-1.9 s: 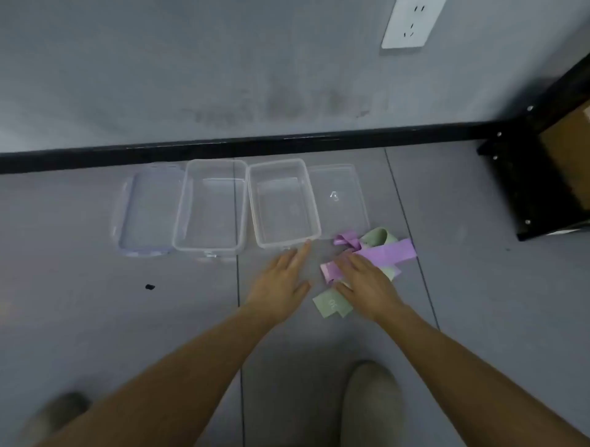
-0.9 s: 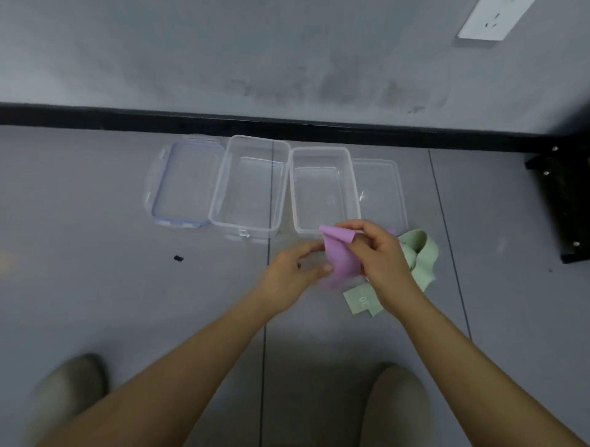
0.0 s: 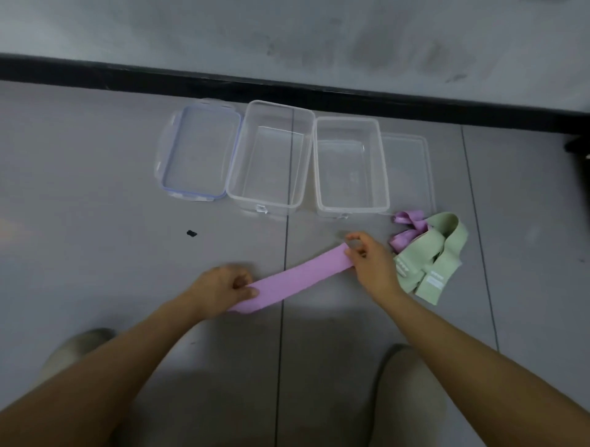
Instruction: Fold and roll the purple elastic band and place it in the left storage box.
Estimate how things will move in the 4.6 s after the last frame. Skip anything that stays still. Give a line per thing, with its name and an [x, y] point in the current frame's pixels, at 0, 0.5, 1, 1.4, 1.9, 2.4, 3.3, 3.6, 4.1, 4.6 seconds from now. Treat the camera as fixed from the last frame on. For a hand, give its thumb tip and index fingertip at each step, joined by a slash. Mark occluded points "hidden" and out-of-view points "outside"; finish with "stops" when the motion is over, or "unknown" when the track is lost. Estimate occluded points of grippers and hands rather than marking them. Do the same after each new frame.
flat purple elastic band: [295, 280] [299, 258] [299, 265] [317, 291] [315, 281] [312, 289] [311, 287] stops
left hand: [256, 290]/[243, 293] [247, 241]/[242, 237] [273, 272]/[256, 254] [309, 267]/[311, 237] [311, 342]/[308, 331] [301, 364]/[301, 362] [298, 365]/[297, 360] [301, 352]/[296, 352] [301, 351]/[298, 348] [304, 346]/[295, 349]
right hand: [350, 252]/[345, 241] [359, 261]/[352, 258] [364, 302]/[356, 293] [326, 363]/[328, 358] [306, 347]/[307, 339] [307, 359]/[307, 352] [305, 357]/[311, 356] [309, 349]/[310, 347] [309, 360]/[311, 349] [307, 349]/[312, 349]

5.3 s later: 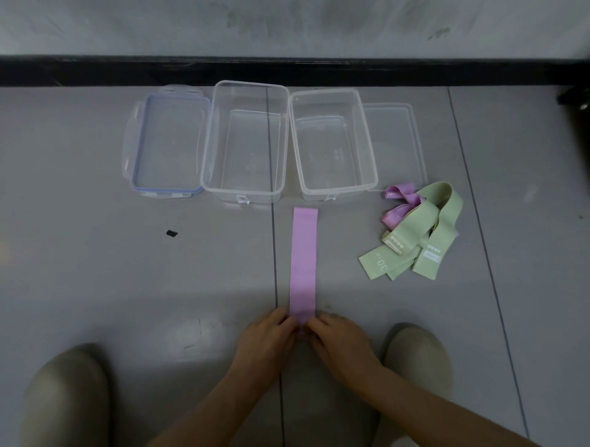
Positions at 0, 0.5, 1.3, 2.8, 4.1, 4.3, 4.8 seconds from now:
left hand: [299, 336]/[295, 334] [304, 336]/[301, 330] [300, 338]/[295, 331] [300, 326]/[295, 327] [302, 322]/[297, 320] [300, 320]/[293, 320] [302, 317]/[294, 319]
right hand: [307, 335]/[307, 333] [305, 331]/[304, 326] [304, 330]/[309, 328] [304, 325]/[306, 323] [306, 317]/[309, 319] stops

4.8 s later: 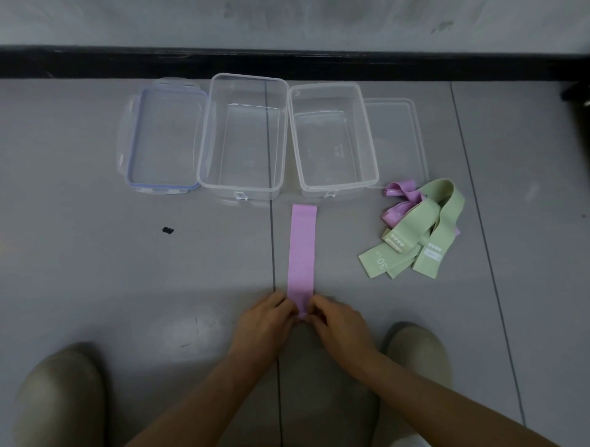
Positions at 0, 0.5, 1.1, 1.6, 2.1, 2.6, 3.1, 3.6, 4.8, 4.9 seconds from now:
flat purple elastic band: [301, 260] [302, 259] [301, 258] [302, 255] [301, 254] [301, 253] [302, 250] [302, 248] stops
left hand: [301, 316]/[292, 318] [304, 311]/[291, 313] [299, 310]/[291, 311] [302, 305]/[291, 307] [296, 302]/[290, 302] [296, 300]/[294, 297] [295, 293]/[290, 295] [300, 289]/[292, 293] [299, 279]/[292, 282] [298, 278]/[291, 281]
right hand: [302, 313]/[309, 315] [305, 309]/[309, 307] [304, 308]/[311, 310] [308, 305]/[311, 305] [308, 303]/[313, 304] [306, 297]/[312, 298] [309, 296]/[313, 295] [306, 292]/[312, 294] [307, 282]/[313, 286] [305, 284]/[311, 284]

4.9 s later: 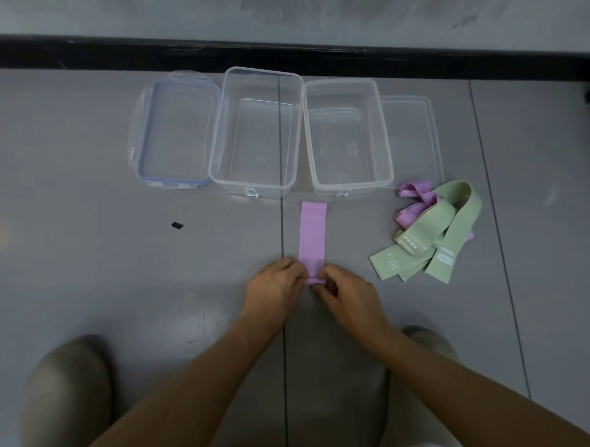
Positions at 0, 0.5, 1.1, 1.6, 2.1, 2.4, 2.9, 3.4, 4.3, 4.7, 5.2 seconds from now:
left hand: [308, 278]/[300, 281] [311, 278]/[301, 279] [308, 271]/[302, 271] [307, 273]/[304, 269] [304, 268]/[302, 264] [306, 267]/[302, 265] [303, 264]/[303, 261] [303, 266]/[301, 267] [302, 268]/[300, 268] [305, 267]/[300, 269] [306, 266]/[298, 263]
right hand: [315, 284]/[321, 285] [318, 278]/[323, 280] [320, 279]/[324, 278] [320, 274]/[320, 271] [320, 267]/[323, 265] [321, 264]/[322, 260] [322, 267]/[323, 259] [322, 264]/[322, 262] [320, 269]/[321, 269] [321, 268]/[322, 262] [322, 262]/[321, 257]

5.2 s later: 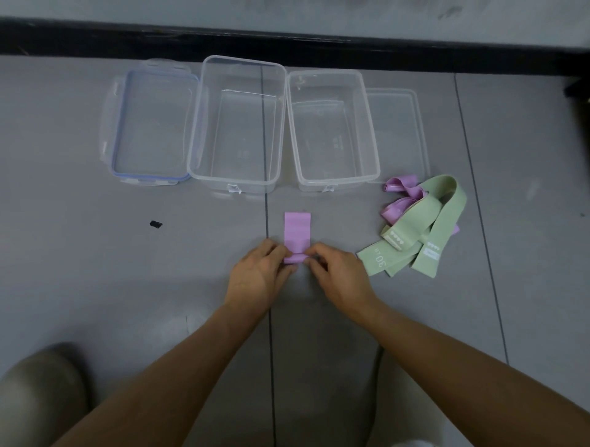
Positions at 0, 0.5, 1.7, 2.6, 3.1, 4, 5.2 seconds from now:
left hand: [292, 264]/[284, 262] [291, 259]/[285, 259] [290, 256]/[290, 256] [291, 251]/[287, 253] [292, 254]/[285, 254] [290, 247]/[288, 242] [291, 239]/[285, 239]
right hand: [308, 259]/[307, 254] [309, 261]/[306, 254] [309, 260]/[306, 252] [309, 253]/[306, 243] [307, 261]/[305, 247] [309, 255]/[306, 242] [301, 242]/[297, 233]

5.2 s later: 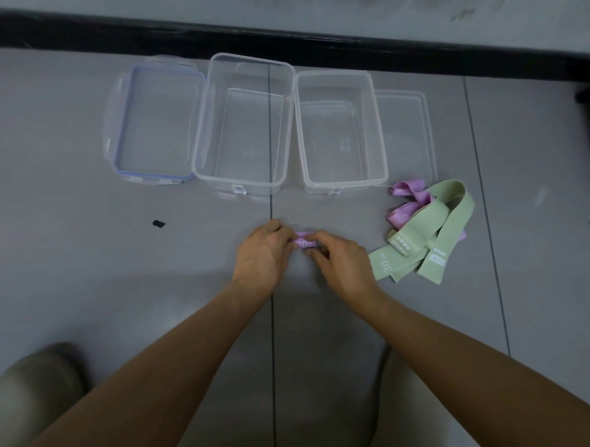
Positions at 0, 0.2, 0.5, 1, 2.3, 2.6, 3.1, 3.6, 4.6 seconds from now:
flat purple elastic band: [303, 241] [303, 240] [300, 239] [304, 234] [266, 181] [244, 148] [218, 142] [206, 171] [224, 179]
left hand: [295, 242]/[290, 242] [298, 241]/[293, 240] [297, 242]/[289, 242] [298, 231]/[291, 234] [266, 189]/[263, 175] [249, 155]/[249, 149] [213, 172]/[200, 139] [217, 179]/[201, 149] [219, 169]/[201, 140]
right hand: [306, 245]/[302, 236] [309, 243]/[307, 239] [308, 239]/[307, 236] [310, 243]/[306, 225] [279, 191]/[277, 176] [251, 160]/[258, 152] [231, 148]/[239, 148] [208, 177]/[226, 178] [249, 154]/[229, 160]

